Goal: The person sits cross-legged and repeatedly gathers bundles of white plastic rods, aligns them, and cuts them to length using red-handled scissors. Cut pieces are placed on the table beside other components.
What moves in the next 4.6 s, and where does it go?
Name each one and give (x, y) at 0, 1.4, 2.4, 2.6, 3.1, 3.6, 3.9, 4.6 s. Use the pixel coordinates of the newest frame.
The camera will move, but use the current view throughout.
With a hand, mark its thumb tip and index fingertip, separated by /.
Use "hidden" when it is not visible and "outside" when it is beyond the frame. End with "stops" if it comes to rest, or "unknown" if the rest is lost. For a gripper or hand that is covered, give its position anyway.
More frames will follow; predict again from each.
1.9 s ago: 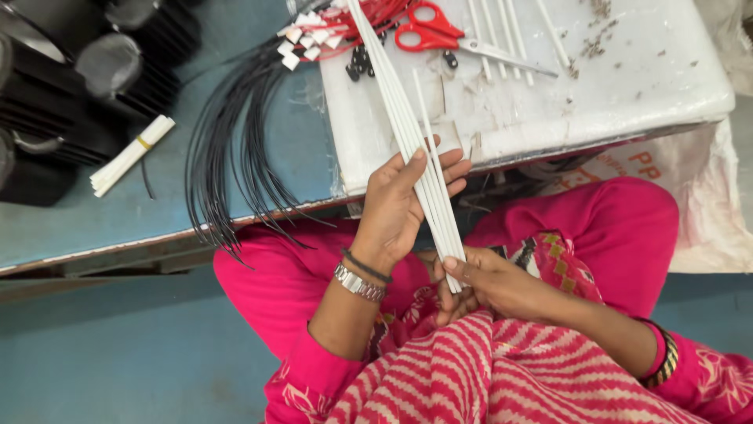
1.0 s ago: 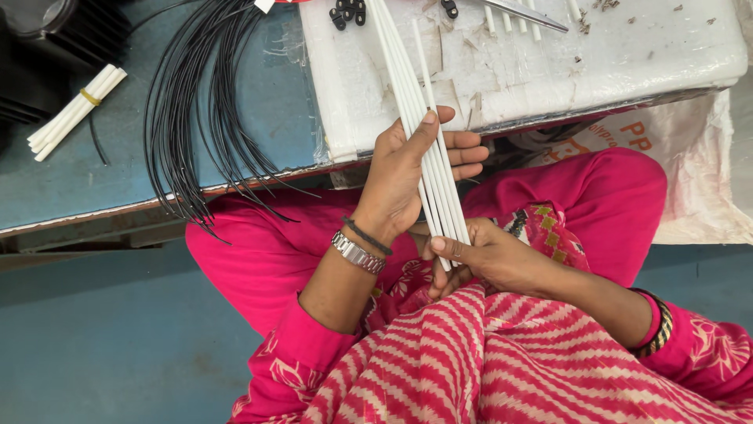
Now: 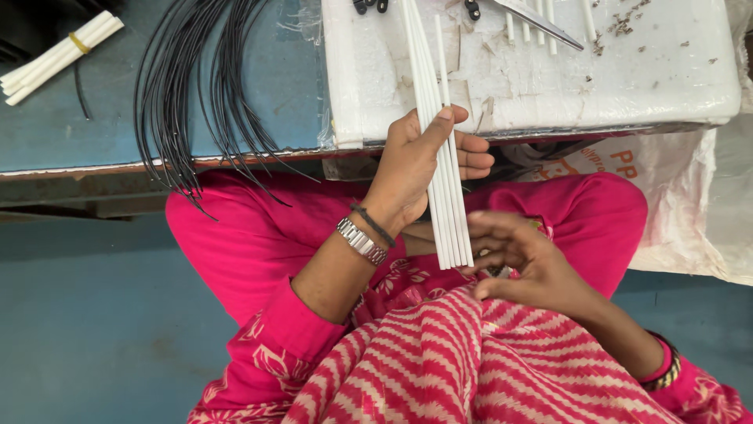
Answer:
left hand: (447, 109)/(465, 115) (453, 109)/(475, 111) (457, 123)/(478, 129) (458, 122)/(479, 127) (458, 122)/(480, 125) stops
right hand: (478, 288)/(472, 215) (445, 271)/(431, 246) (457, 280)/(440, 246) (460, 277)/(441, 244) (456, 277)/(439, 243) stops

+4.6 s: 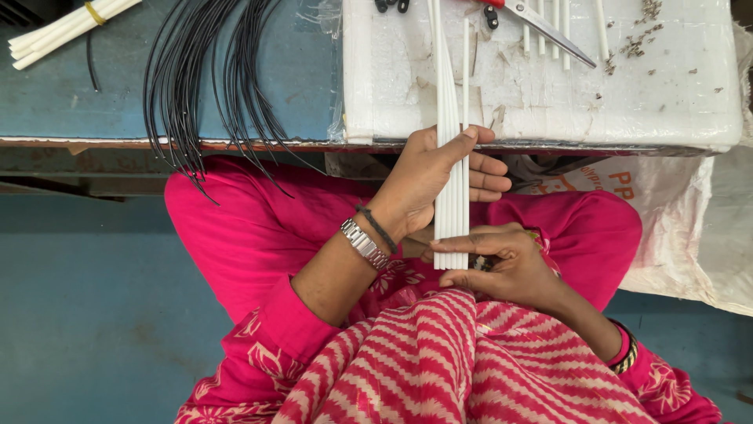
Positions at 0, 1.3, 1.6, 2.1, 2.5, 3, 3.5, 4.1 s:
bundle of long white rods: (448, 118) (375, 95) (394, 146) (395, 151) (396, 154) (376, 28) (379, 64) (276, 75)
short white guide rod: (466, 141) hidden (415, 183) (414, 180) (414, 181) hidden hidden (298, 189)
left hand: (470, 129)/(490, 136) (398, 98)/(414, 95) (399, 73)/(422, 81) (397, 72)/(427, 85) (397, 74)/(426, 88) (399, 81)/(421, 95) (395, 93)/(409, 111) (286, 63)/(305, 88)
right hand: (447, 284)/(436, 246) (427, 332)/(409, 306) (426, 333)/(407, 295) (422, 332)/(402, 294) (423, 331)/(401, 294) (413, 316)/(393, 289) (410, 338)/(385, 303) outside

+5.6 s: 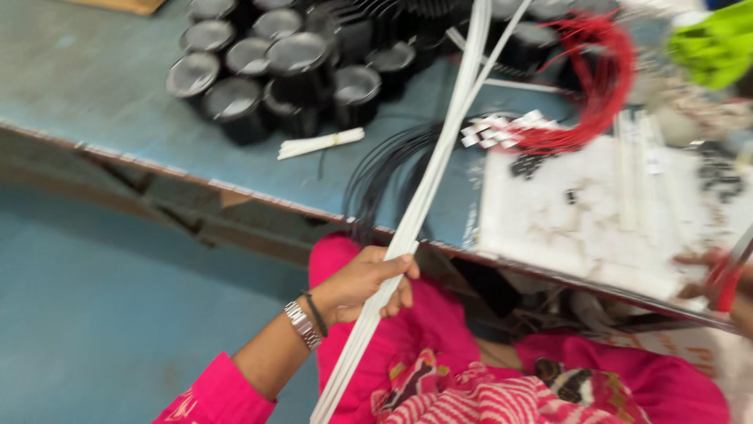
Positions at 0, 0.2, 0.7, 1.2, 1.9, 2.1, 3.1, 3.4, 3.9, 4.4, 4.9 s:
red-handled scissors: (732, 264) (566, 345) (414, 306) (384, 294) (394, 303) (396, 306) (392, 310) stops
bundle of long white rods: (429, 183) (424, 217) (425, 233) (421, 237) (418, 231) (415, 232) (425, 228) (424, 224) stops
left hand: (405, 257)/(412, 276) (401, 279)/(409, 301) (377, 316)/(383, 340) (368, 316)/(376, 343) (368, 319)/(370, 352) (366, 319)/(367, 350) (373, 327)/(372, 359) (374, 325)/(373, 357) (371, 322)/(367, 354) (374, 326)/(370, 358) (380, 329)/(374, 363)
right hand: (677, 285)/(682, 277) (564, 379)/(562, 361) (460, 357)/(455, 353) (441, 361)/(426, 342) (454, 369)/(439, 348) (446, 373)/(441, 352) (447, 377)/(427, 357) (444, 380)/(428, 359) (440, 383)/(443, 356) (441, 379)/(432, 361) (440, 376)/(432, 357)

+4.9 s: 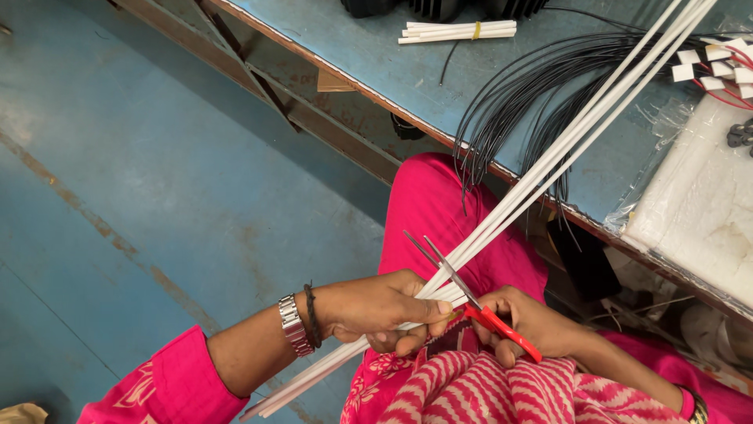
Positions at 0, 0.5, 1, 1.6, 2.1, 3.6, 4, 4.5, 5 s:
red-handled scissors: (473, 300) (472, 301) (469, 302) (476, 292) (640, 323) outside outside outside (734, 357)
bundle of long white rods: (533, 183) (533, 178) (532, 181) (567, 144) (589, 95) stops
short white guide rod: hidden hidden hidden hidden hidden hidden outside outside (654, 308)
bunch of short white rod pieces: hidden hidden hidden (353, 347) (402, 297) outside outside stops
left hand: (447, 307)/(429, 339) (441, 303)/(423, 335) (440, 303)/(424, 332) (446, 301)/(430, 331) (524, 268)/(511, 303) outside outside outside (725, 332)/(730, 325)
right hand: (493, 366)/(490, 342) (488, 369)/(496, 342) (487, 365)/(499, 341) (500, 346)/(483, 334) (672, 412)/(577, 349) outside outside outside (619, 339)/(627, 333)

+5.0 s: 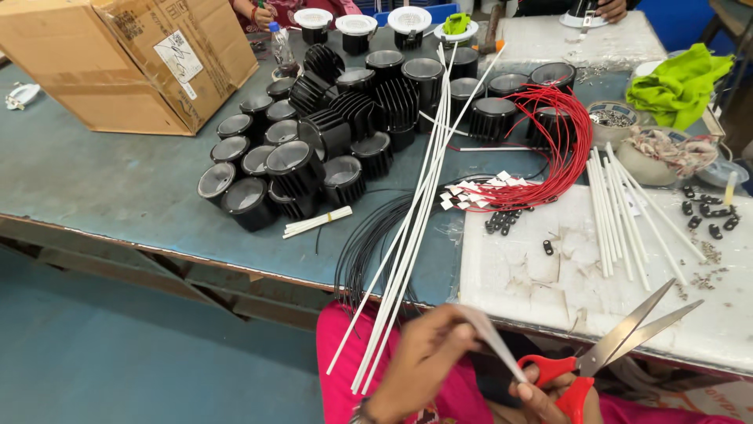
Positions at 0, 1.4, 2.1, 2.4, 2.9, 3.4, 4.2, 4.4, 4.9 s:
red-handled scissors: (592, 360) (632, 315) (594, 345) (572, 327) (603, 277) (598, 282) stops
bundle of long white rods: (416, 218) (491, 269) (502, 255) (495, 249) (499, 272) (504, 270) (495, 242) (498, 243) (506, 263)
short white guide rod: (492, 342) (587, 324) (548, 346) (542, 352) (542, 371) (542, 357) (535, 368) (539, 373) (544, 377)
left hand: (468, 329)/(482, 325) (520, 348)/(538, 349) (562, 367)/(567, 349) (549, 361)/(561, 374) (539, 357)/(559, 356) (546, 354)/(559, 350) (551, 363)/(554, 352) (536, 354)/(556, 348) (546, 364)/(557, 353)
right hand: (520, 387)/(525, 379) (605, 345)/(562, 317) (551, 378)/(556, 333) (554, 372)/(590, 328) (663, 309)/(680, 289) (615, 373)/(610, 356) outside outside outside

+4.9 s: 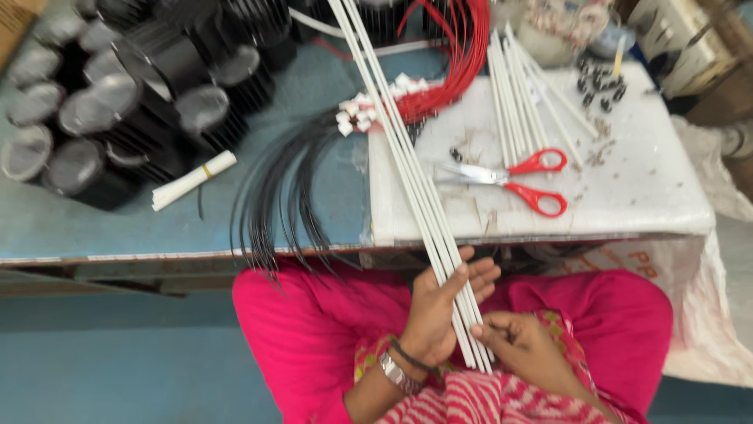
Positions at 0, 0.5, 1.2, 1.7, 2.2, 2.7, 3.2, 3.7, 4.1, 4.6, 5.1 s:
bundle of long white rods: (412, 177) (432, 205) (433, 208) (439, 219) (441, 225) stops
short white guide rod: (464, 277) (466, 252) (460, 242) (465, 249) stops
left hand: (462, 266)/(472, 252) (467, 251)/(482, 243) (459, 240)/(475, 232) (466, 255)/(489, 250) stops
right hand: (476, 331)/(471, 342) (482, 322)/(476, 329) (482, 366)/(461, 322) (474, 365)/(457, 336) (482, 365)/(466, 337) (478, 367)/(465, 339) (476, 370)/(464, 341) (474, 368)/(466, 339) (475, 368)/(466, 339) (483, 373)/(465, 340) (482, 368)/(465, 339)

